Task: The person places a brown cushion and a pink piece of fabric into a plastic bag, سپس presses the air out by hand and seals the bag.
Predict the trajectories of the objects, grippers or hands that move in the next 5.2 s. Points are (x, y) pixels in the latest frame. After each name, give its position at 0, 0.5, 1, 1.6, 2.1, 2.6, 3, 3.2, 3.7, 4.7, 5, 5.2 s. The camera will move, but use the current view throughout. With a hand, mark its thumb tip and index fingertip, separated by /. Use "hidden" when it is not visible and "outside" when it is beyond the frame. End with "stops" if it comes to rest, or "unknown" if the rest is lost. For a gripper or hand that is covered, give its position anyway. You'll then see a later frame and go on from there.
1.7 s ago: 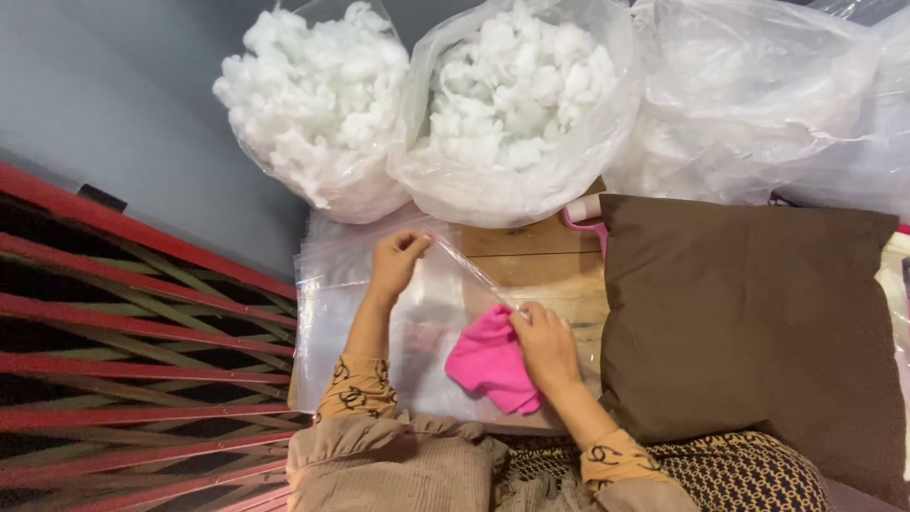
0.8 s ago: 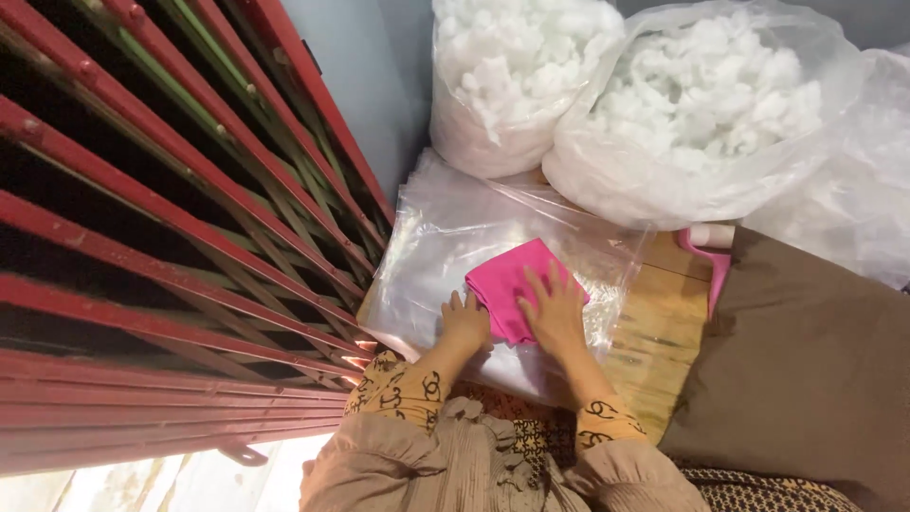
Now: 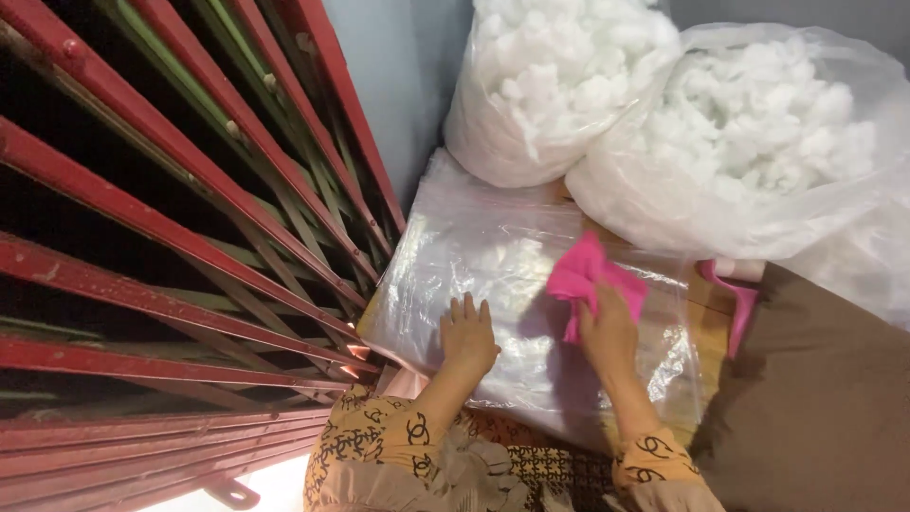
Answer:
folded pink cloth: (594, 284) (484, 226) (448, 224) (523, 292) (517, 295) (547, 231) (580, 254) (522, 346) (543, 365) (606, 322) (628, 315) (624, 291)
clear plastic zip bag: (547, 313) (535, 296) (541, 290) (544, 317) (524, 299) (507, 293) (512, 297) (516, 300) (520, 304) (528, 309) (513, 307) (546, 333)
left hand: (496, 347)/(482, 305) (483, 365)/(468, 301) (475, 324)/(449, 298) (473, 350)/(455, 288) (477, 344)/(444, 282) (471, 365)/(448, 295) (471, 348)/(456, 282) (499, 388)/(476, 317) (504, 399)/(495, 325) (529, 320)/(492, 290) (564, 333)/(541, 298) (575, 364)/(574, 322)
right hand: (579, 302)/(589, 281) (482, 247)/(477, 229) (462, 248)/(443, 218) (503, 309)/(503, 288) (501, 317)/(494, 291) (528, 239)/(524, 210) (553, 255)/(555, 226) (494, 369)/(486, 330) (517, 388)/(511, 347) (571, 319)/(586, 288) (624, 315)/(630, 286) (623, 296)/(623, 258)

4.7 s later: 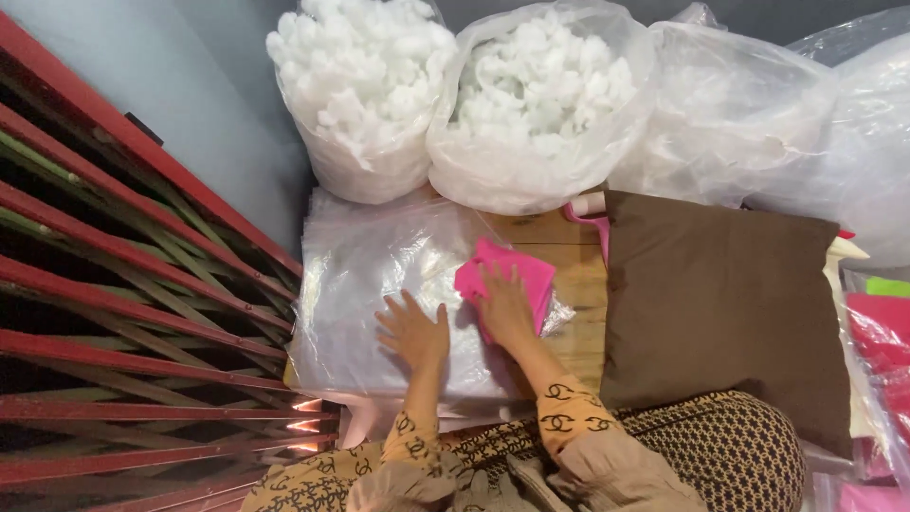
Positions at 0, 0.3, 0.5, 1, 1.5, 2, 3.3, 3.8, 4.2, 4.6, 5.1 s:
folded pink cloth: (506, 286) (519, 274) (496, 254) (490, 231) (412, 256) (537, 290) (380, 274) stops
clear plastic zip bag: (434, 299) (420, 303) (458, 316) (410, 308) (449, 307) (462, 301) (448, 301) (447, 298) (451, 307) stops
brown cushion: (725, 313) (725, 313) (725, 313) (725, 313) (725, 313) (725, 313) (725, 313) (725, 313) (725, 313) (674, 299) (696, 281)
left hand: (442, 308)/(402, 294) (473, 308)/(447, 286) (492, 331)/(482, 297) (442, 308)/(407, 281) (482, 319)/(479, 285) (396, 265)/(390, 246) (495, 387)/(488, 362) (480, 381)/(476, 380) (581, 372)/(557, 340) (629, 323)/(582, 308) (742, 344)/(734, 322)
right hand: (474, 294)/(479, 262) (512, 274)/(510, 248) (489, 256)/(481, 224) (489, 235)/(479, 202) (420, 268)/(395, 241) (516, 314)/(500, 280) (493, 329)/(489, 312) (543, 387)/(536, 372) (724, 324)/(721, 301) (769, 305)/(827, 293) (766, 269)/(781, 249)

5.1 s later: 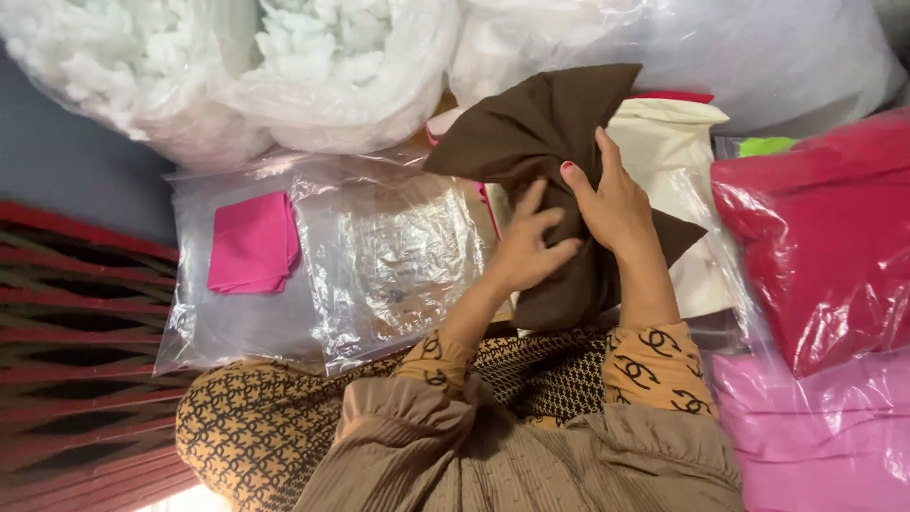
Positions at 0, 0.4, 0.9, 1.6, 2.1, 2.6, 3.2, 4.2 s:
clear plastic zip bag: (327, 263) (336, 258) (327, 253) (214, 267) (244, 258) (266, 254) (274, 251) (315, 223)
brown cushion: (562, 185) (572, 193) (519, 200) (494, 240) (483, 233) (448, 313) (462, 261) (431, 236)
left hand: (576, 245)/(573, 224) (457, 296)/(448, 278) (401, 313)/(407, 309) (5, 327)/outside (341, 240)/(334, 243) (323, 252)/(330, 253) (312, 255)/(327, 241) (335, 262)/(330, 255)
right hand: (566, 162)/(600, 134) (579, 173)/(581, 143) (516, 187)/(511, 157) (482, 246)/(475, 221) (481, 237)/(453, 203) (429, 294)/(400, 285) (431, 258)/(421, 235) (413, 222)/(404, 197)

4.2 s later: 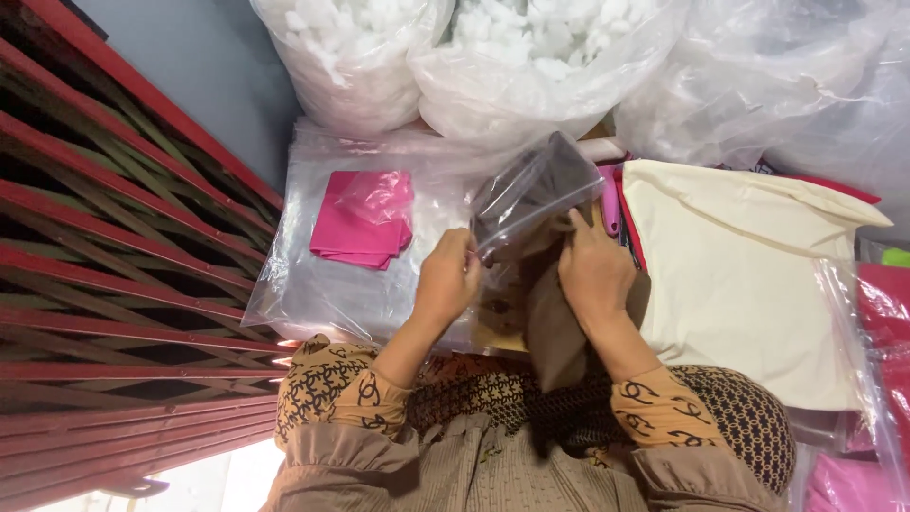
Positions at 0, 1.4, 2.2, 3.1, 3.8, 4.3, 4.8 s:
clear plastic zip bag: (455, 213) (418, 236) (422, 225) (452, 217) (450, 230) (457, 227) (456, 218)
brown cushion: (557, 256) (559, 272) (530, 287) (552, 257) (535, 269) (524, 281) (525, 267)
left hand: (473, 258)/(474, 250) (524, 279)/(514, 271) (553, 202)/(553, 201) (475, 308)/(464, 309) (504, 319)/(492, 314) (555, 250)/(546, 232) (580, 231)/(584, 222)
right hand: (573, 240)/(572, 213) (540, 291)/(529, 269) (561, 237)/(550, 222) (582, 337)/(537, 301) (536, 369)/(515, 308) (593, 247)/(593, 248) (601, 243)/(602, 235)

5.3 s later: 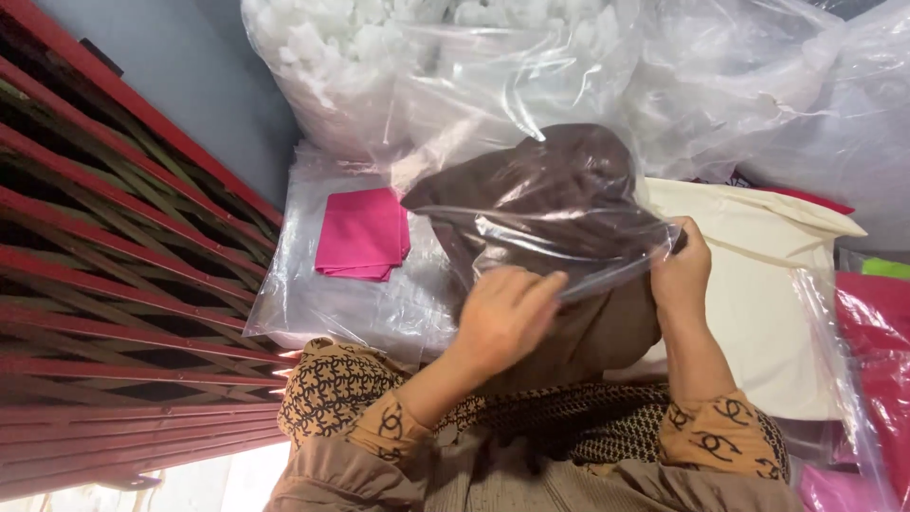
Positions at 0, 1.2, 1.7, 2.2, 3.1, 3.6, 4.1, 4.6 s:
clear plastic zip bag: (519, 178) (443, 232) (404, 254) (407, 256) (399, 258) (399, 250) (386, 250) (397, 257)
brown cushion: (547, 256) (564, 261) (497, 288) (507, 261) (496, 258) (495, 251) (487, 256) (483, 254)
left hand: (552, 299)/(562, 276) (512, 334)/(486, 270) (479, 296)/(464, 267) (499, 360)/(503, 283) (463, 321)/(478, 268) (488, 305)/(483, 269) (473, 280)/(477, 252) (488, 306)/(493, 281)
right hand: (652, 242)/(655, 237) (679, 247)/(665, 230) (540, 281)/(572, 240) (538, 283)/(533, 287) (522, 325)/(517, 314) (508, 324)/(498, 298) (506, 333)/(494, 313) (478, 319)/(474, 287)

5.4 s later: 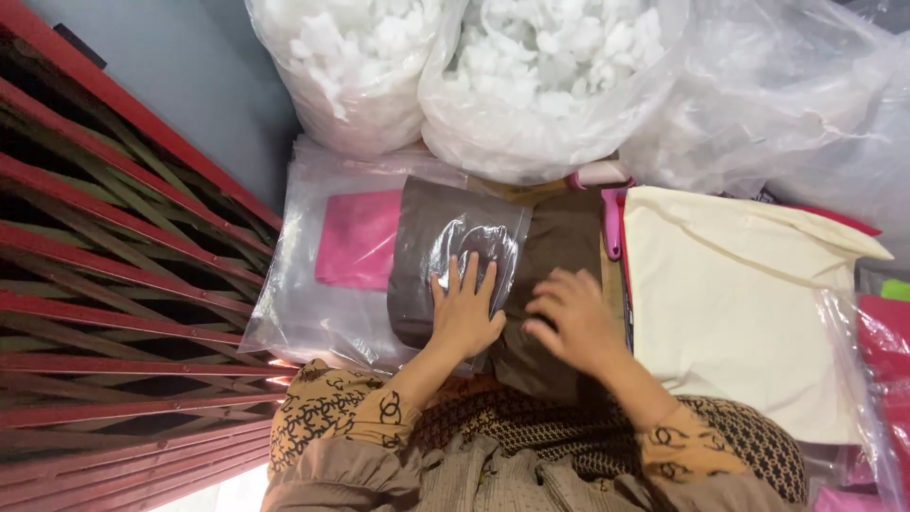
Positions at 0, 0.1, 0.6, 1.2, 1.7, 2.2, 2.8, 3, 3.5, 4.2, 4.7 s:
clear plastic zip bag: (405, 270) (408, 268) (408, 277) (407, 277) (406, 281) (419, 268) (428, 281) (424, 278) (435, 325) (487, 241) (516, 262)
brown cushion: (500, 282) (500, 281) (496, 279) (494, 293) (480, 300) (480, 295) (495, 305) (489, 309) (503, 318) (468, 294) (526, 302)
left hand: (502, 313)/(493, 265) (495, 314)/(493, 267) (505, 325)/(495, 330) (504, 275)/(493, 273) (503, 254)/(485, 250) (537, 275)/(532, 271) (499, 381)/(476, 367) (471, 380)/(456, 375) (521, 405)/(510, 410) (283, 356)/(329, 317) (521, 376)/(504, 336)
right hand: (525, 325)/(531, 311) (507, 390)/(500, 360) (512, 295)/(502, 288) (559, 242)/(596, 247) (540, 271)/(544, 271) (562, 265)/(563, 263) (527, 371)/(591, 343) (519, 381)/(537, 360) (517, 336)/(527, 328) (548, 409)/(557, 410) (551, 361)/(552, 326)

